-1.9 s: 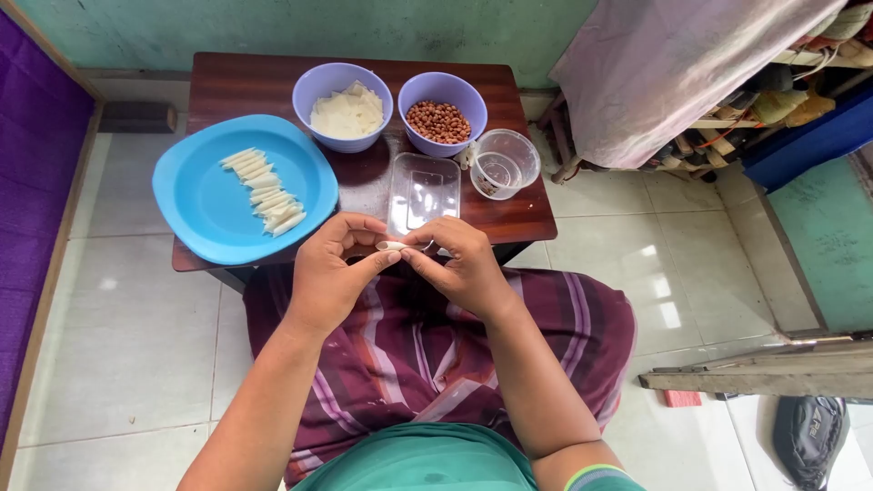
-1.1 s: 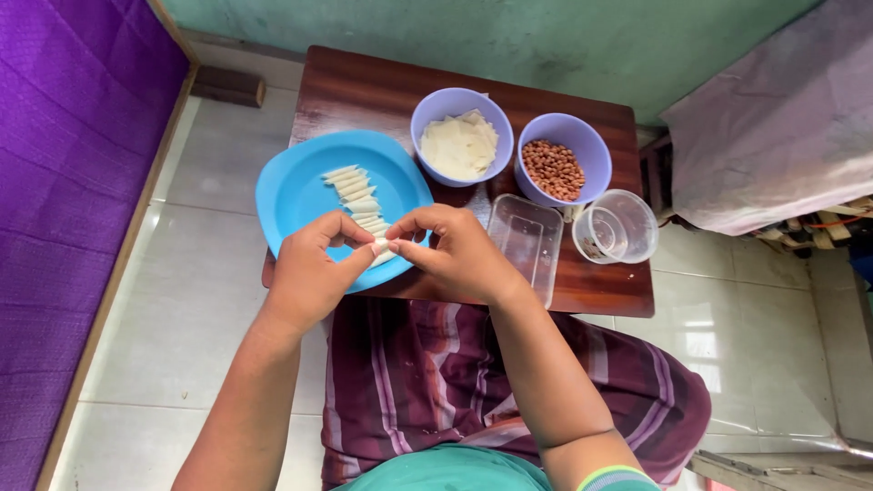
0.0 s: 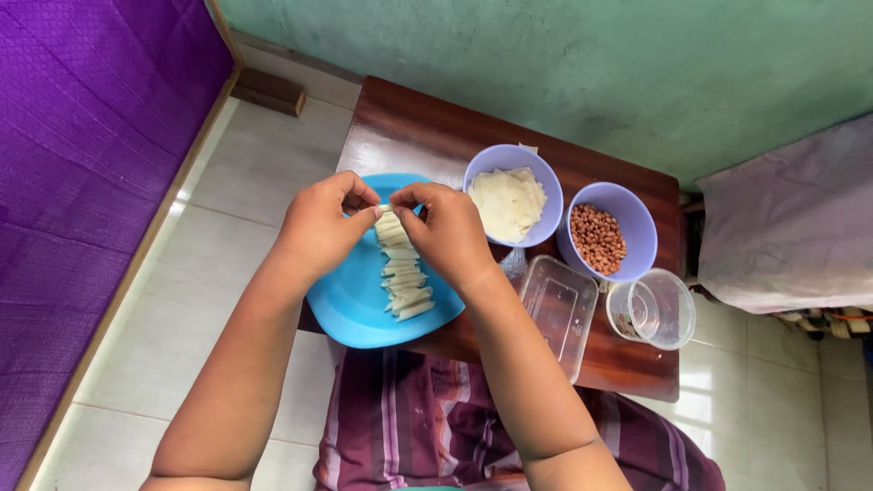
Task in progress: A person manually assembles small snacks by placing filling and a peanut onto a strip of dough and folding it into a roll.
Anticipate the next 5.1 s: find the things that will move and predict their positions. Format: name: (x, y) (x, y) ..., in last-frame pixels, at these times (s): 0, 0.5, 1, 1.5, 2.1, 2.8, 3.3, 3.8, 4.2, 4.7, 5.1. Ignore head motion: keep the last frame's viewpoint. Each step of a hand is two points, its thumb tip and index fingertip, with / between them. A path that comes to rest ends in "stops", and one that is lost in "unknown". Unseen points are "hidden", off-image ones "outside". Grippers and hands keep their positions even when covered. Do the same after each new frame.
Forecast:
left hand: (371, 214)/(374, 208) (371, 200)/(373, 199) (373, 204)/(379, 200) (372, 208)/(375, 207) (372, 216)/(384, 202) (394, 254)/(380, 204) (394, 264)/(384, 212) (432, 320)/(426, 255) (561, 383)/(560, 303) (588, 365)/(596, 293) (589, 357)/(601, 296)
right hand: (404, 211)/(393, 205) (402, 200)/(391, 197) (402, 204)/(397, 205) (407, 201)/(396, 201) (415, 214)/(398, 194) (408, 253)/(404, 196) (405, 261)/(405, 204) (447, 321)/(453, 253) (559, 355)/(584, 307) (591, 376)/(606, 326) (602, 359)/(617, 316)

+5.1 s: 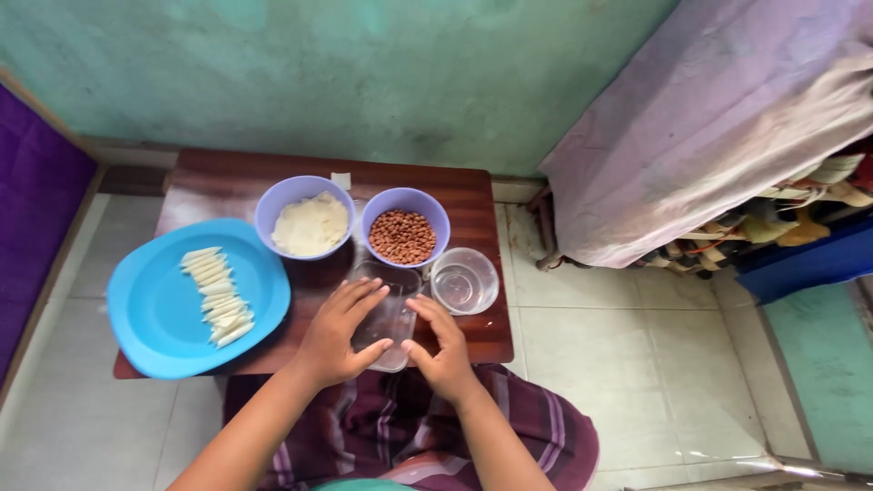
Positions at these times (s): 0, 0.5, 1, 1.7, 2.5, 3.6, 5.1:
thin white dough strip: hidden hidden hidden hidden (303, 210) (306, 216) (372, 321)
left hand: (394, 345)/(390, 289) (363, 300)/(361, 274) (271, 252)/(270, 246) (305, 226)/(303, 227) (287, 225)/(287, 230) (297, 227)/(299, 203) (360, 330)/(363, 326)
right hand: (401, 344)/(407, 303) (398, 294)/(400, 261) (333, 255)/(324, 232) (323, 204)/(324, 205) (314, 213)/(314, 208) (321, 226)/(314, 207) (385, 331)/(380, 323)

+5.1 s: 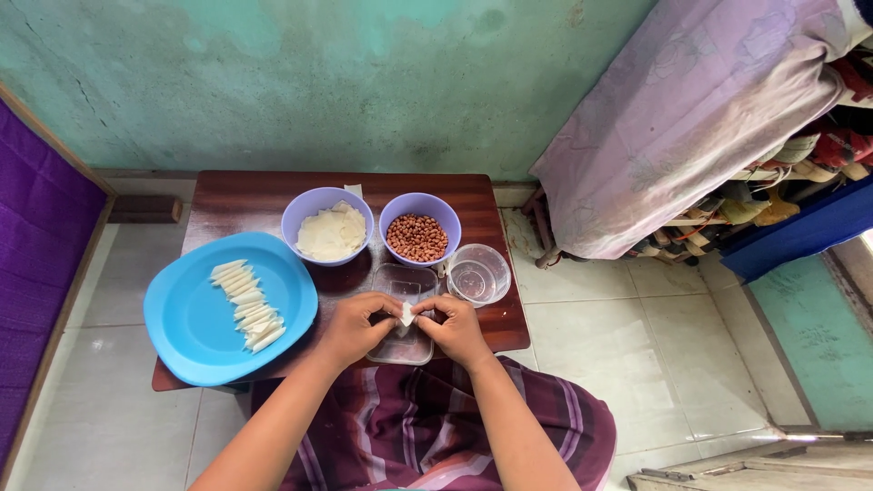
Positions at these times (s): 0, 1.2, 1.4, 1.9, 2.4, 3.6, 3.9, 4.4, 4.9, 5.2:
left hand: (397, 322)/(400, 318) (408, 324)/(405, 321) (407, 323)/(404, 321) (404, 321)/(403, 319) (406, 323)/(404, 316) (408, 331)/(404, 321) (406, 328)/(403, 323) (410, 330)/(404, 319) (406, 324)/(407, 296) (403, 320)/(404, 302)

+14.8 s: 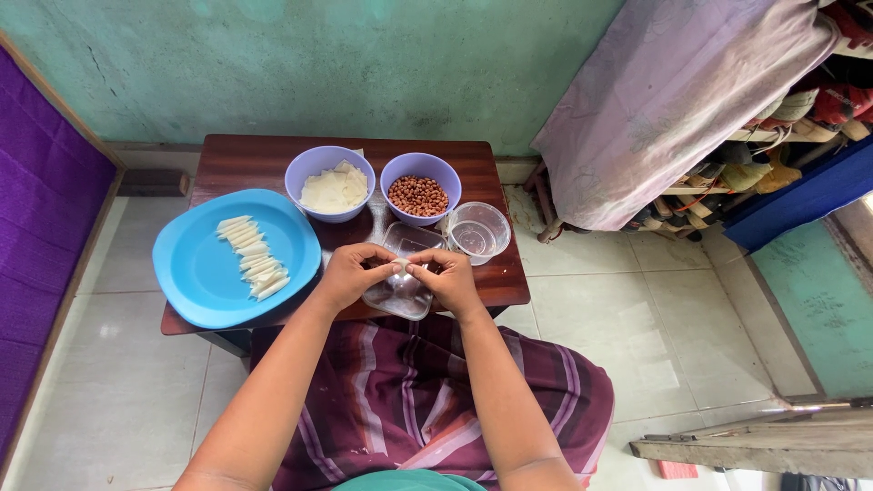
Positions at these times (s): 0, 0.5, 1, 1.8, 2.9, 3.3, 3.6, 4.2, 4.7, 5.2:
left hand: (398, 272)/(397, 264) (397, 273)/(398, 265) (399, 268)/(398, 264) (392, 266)/(398, 260) (392, 267)/(402, 245) (392, 269)/(402, 250) (392, 267)/(402, 250) (395, 273)/(401, 253) stops
right hand: (407, 272)/(406, 262) (408, 274)/(406, 265) (408, 274)/(407, 267) (416, 265)/(410, 259) (408, 273)/(403, 254) (408, 271)/(404, 244) (408, 270)/(402, 240) (412, 270)/(401, 241) (411, 272)/(403, 243) (406, 273)/(401, 250)

